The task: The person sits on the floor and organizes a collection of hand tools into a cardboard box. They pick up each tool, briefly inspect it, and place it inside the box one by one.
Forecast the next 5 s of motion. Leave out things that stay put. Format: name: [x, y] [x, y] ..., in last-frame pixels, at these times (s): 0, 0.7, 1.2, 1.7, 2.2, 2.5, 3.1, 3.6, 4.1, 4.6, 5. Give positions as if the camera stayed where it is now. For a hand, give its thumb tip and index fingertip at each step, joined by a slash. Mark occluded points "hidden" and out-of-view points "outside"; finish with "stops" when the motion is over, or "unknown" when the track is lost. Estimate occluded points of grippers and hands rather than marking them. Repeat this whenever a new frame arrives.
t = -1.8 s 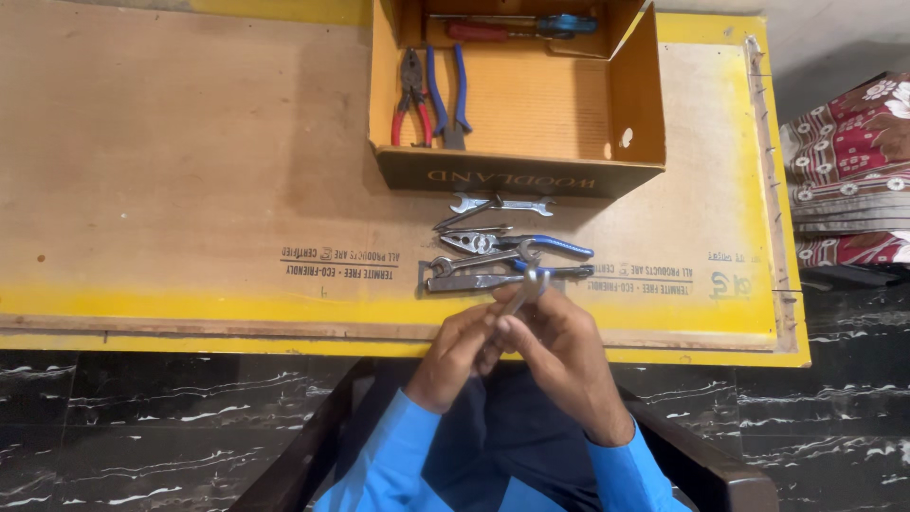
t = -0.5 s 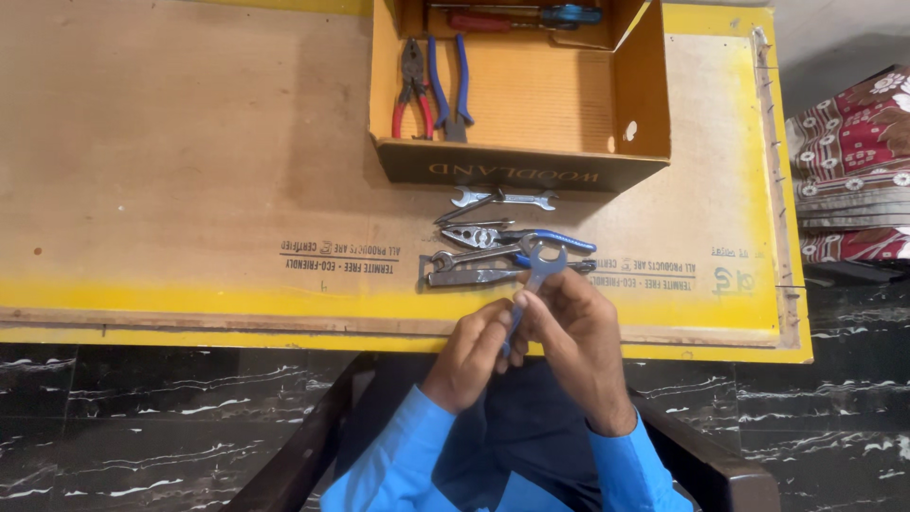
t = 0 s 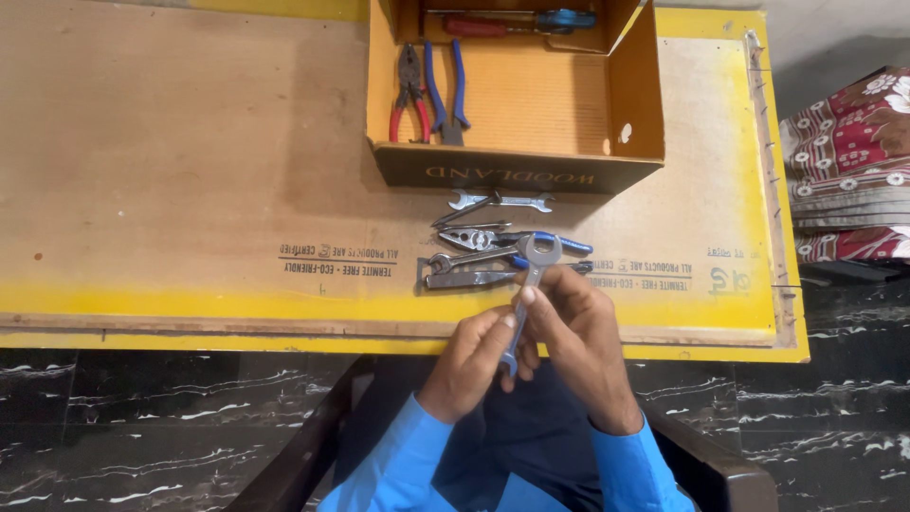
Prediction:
large steel open-end wrench: [523, 306] [587, 90] [576, 86] [577, 88] [573, 87] [579, 90] [597, 96] [610, 103] stops
left hand: [507, 317]/[538, 332] [569, 156]/[574, 138] [570, 114]/[563, 89] [563, 118]/[569, 96] [559, 127]/[566, 109] [559, 128]/[565, 110] [565, 123]/[574, 112] [521, 204]/[536, 191] [476, 265]/[473, 242] [483, 272]/[474, 244] [484, 267]/[479, 244]
right hand: [527, 291]/[516, 286] [589, 76]/[582, 76] [579, 74]/[580, 74] [570, 81]/[584, 88] [578, 91]/[595, 85] [582, 101]/[600, 91] [591, 109]/[603, 103] [634, 182]/[638, 172] [571, 245]/[575, 225] [546, 252]/[555, 220] [565, 127]/[565, 121]

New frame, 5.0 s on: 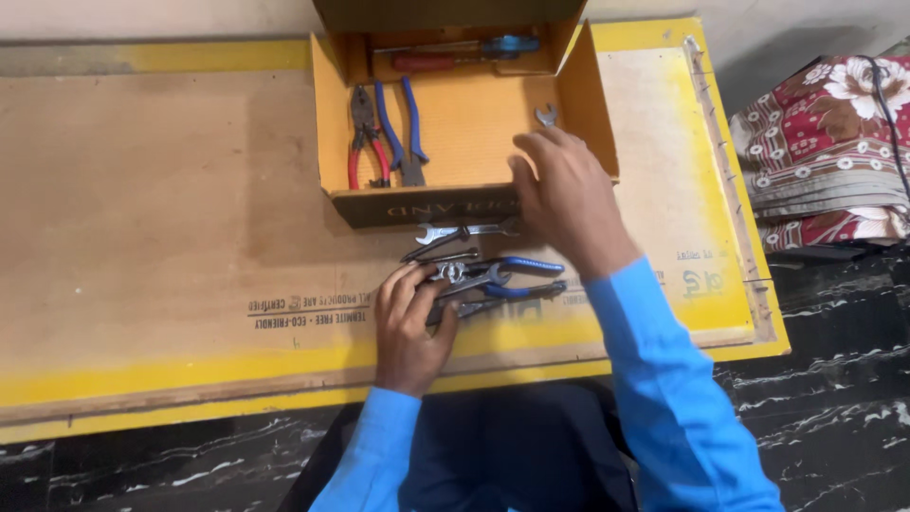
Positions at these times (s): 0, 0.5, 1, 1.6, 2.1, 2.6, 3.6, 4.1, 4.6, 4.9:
large steel open-end wrench: [549, 125] [549, 126] [555, 125] [561, 141] stops
medium steel open-end wrench: [468, 283] [468, 283] [468, 283] [468, 283] [468, 283] [465, 280] [485, 313] [506, 319] [507, 330] [518, 329]
left hand: [453, 302]/[445, 279] [498, 150]/[507, 144] [499, 147]/[501, 152] [499, 164]/[503, 161] [443, 320]/[444, 304] [435, 312]/[431, 295] [457, 320]/[457, 298] [485, 344]/[501, 360] [486, 337]/[520, 351] [466, 335]/[538, 346]
right hand: [517, 157]/[518, 149] [522, 168]/[528, 172] [529, 167]/[534, 170] [534, 180]/[531, 159] [529, 291]/[527, 265] [502, 282]/[497, 254] [521, 317]/[515, 301] [525, 310]/[509, 286] [514, 313]/[508, 305] [532, 294]/[509, 292]

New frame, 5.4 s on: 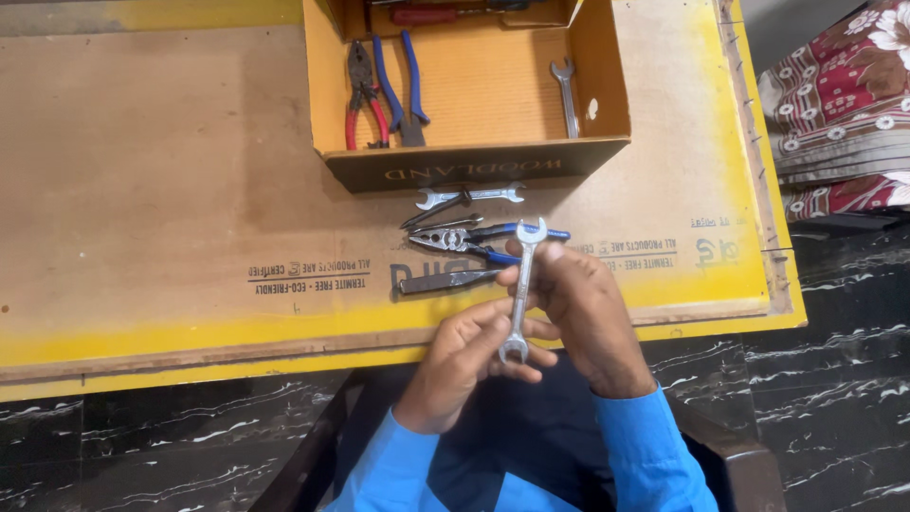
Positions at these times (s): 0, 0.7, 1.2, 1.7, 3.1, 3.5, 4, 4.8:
medium steel open-end wrench: [522, 292] [525, 276] [487, 140] [552, 73] [553, 116] stops
left hand: [495, 310]/[540, 315] [517, 308]/[520, 294] [515, 172]/[508, 144] [564, 78]/[548, 74] [554, 113]/[544, 104] [552, 112]/[537, 99] [548, 111]/[538, 96] [544, 131]/[541, 136]
right hand: [557, 246]/[512, 250] [524, 260]/[515, 248] [514, 196]/[511, 152] [610, 107]/[612, 79] [598, 104]/[604, 85] [600, 103]/[604, 87] [599, 104]/[603, 88] [620, 168]/[620, 153]

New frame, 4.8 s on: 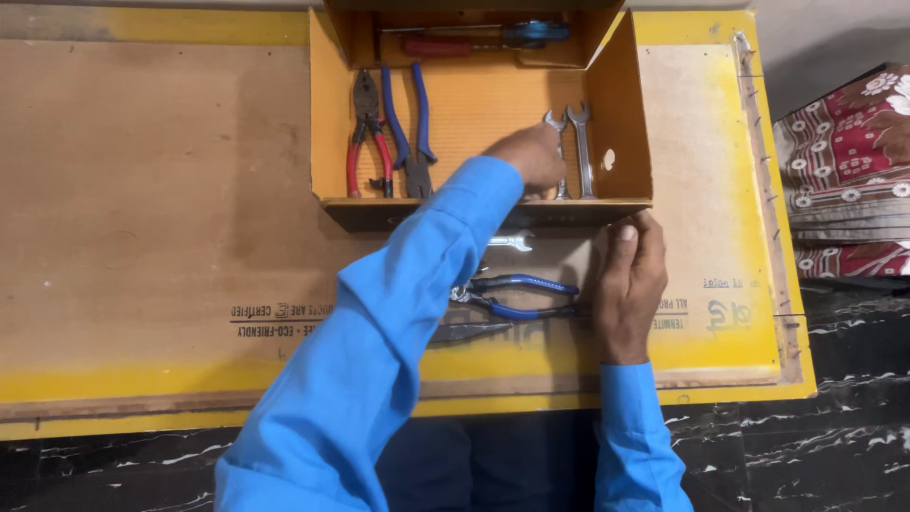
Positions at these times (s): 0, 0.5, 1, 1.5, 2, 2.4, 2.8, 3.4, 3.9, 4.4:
blue and black handled pliers: [489, 294] [489, 294] [489, 294] [489, 294] [473, 292] [475, 289] [510, 285] [489, 321] [478, 352] [469, 354]
flat dark metal file: [461, 331] [461, 331] [461, 331] [448, 328] [444, 327] [442, 322] [439, 300] [432, 303] stops
left hand: [549, 168]/[546, 172] [554, 164]/[552, 165] [558, 152]/[558, 156] [479, 352]/[478, 347] [483, 351]/[480, 336] [479, 341]/[476, 324] [474, 314]/[469, 301] [451, 304]/[473, 292] [443, 312]/[486, 292] [444, 319]/[461, 301]
right hand: [630, 226]/[630, 204] [622, 223]/[628, 206] [597, 238]/[622, 209] [520, 333]/[525, 272] [521, 324]/[510, 272] [510, 326]/[510, 285] [529, 337]/[526, 319] [527, 338]/[466, 357] [523, 356]/[434, 389] [480, 395]/[452, 402]

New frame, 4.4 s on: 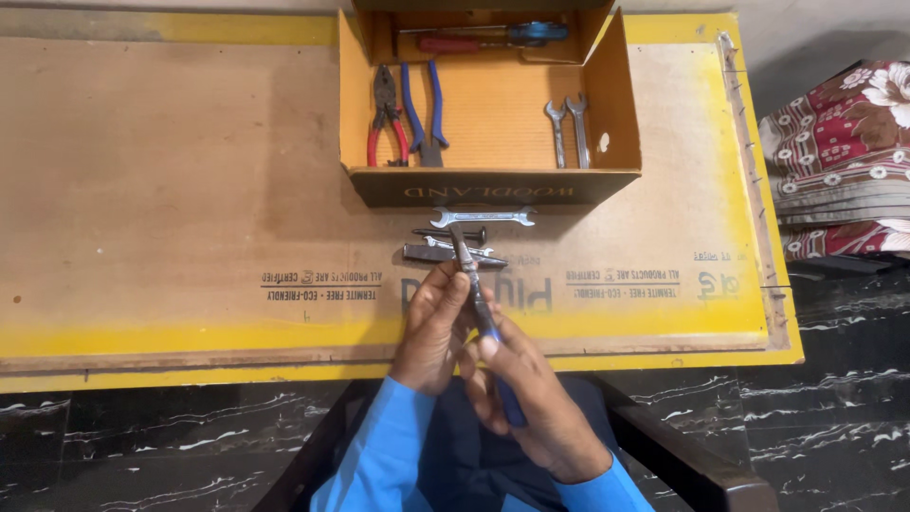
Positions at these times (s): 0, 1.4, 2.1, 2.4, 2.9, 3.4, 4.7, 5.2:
blue and black handled pliers: [482, 313] [473, 304] [477, 310] [479, 307] [513, 223] [495, 86] [463, 111] [462, 111]
left hand: [460, 278]/[474, 266] [449, 276]/[469, 267] [442, 269]/[478, 252] [445, 268]/[482, 249] [481, 213]/[492, 187] [482, 138]/[466, 151] [504, 186]/[463, 186] [506, 187]/[464, 186]
right hand: [494, 334]/[467, 348] [467, 365]/[459, 338] [517, 313]/[453, 345] [508, 321]/[468, 359] [530, 245]/[496, 234] [493, 84]/[496, 109] [456, 147]/[486, 118] [460, 137]/[485, 124]

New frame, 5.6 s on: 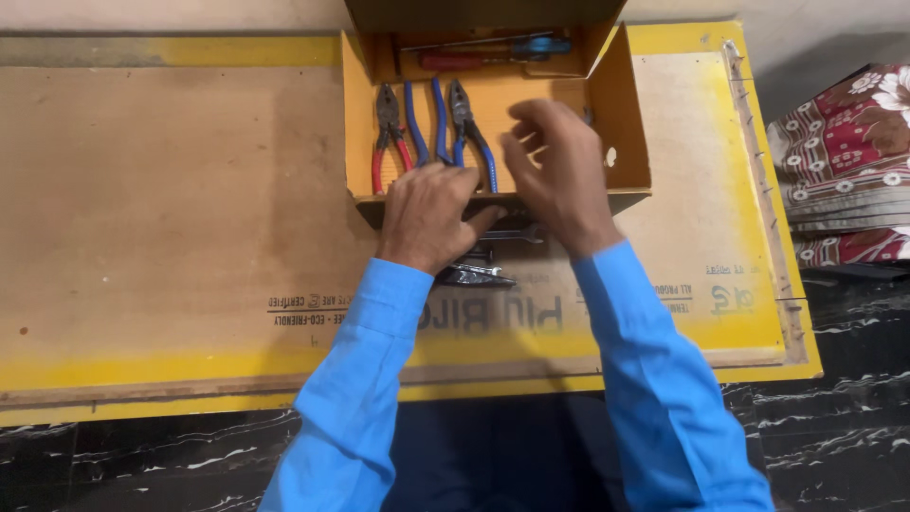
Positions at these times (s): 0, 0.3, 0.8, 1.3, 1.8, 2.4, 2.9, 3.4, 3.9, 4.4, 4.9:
shiny chrome open-end wrench: [498, 235] [498, 235] [493, 243] [501, 259] [509, 266] [525, 280] [472, 338] [477, 334] [478, 337] [484, 339] [496, 332]
left hand: [498, 215]/[469, 198] [456, 249]/[453, 233] [466, 301]/[468, 283] [465, 298]/[464, 280] [465, 299]/[464, 283] [461, 310]/[463, 296] [458, 306]/[478, 293] [456, 305]/[479, 297] [452, 305]/[484, 292] [473, 314]/[487, 304] [492, 318]/[501, 292]
right hand: [508, 134]/[518, 113] [560, 244]/[557, 229] [527, 264]/[527, 239] [542, 279]/[546, 256] [542, 293]/[549, 278] [550, 308]/[548, 315] [497, 391]/[499, 360] [509, 377]/[502, 340] [515, 379]/[487, 346] [502, 379]/[478, 347] [522, 371]/[496, 335]

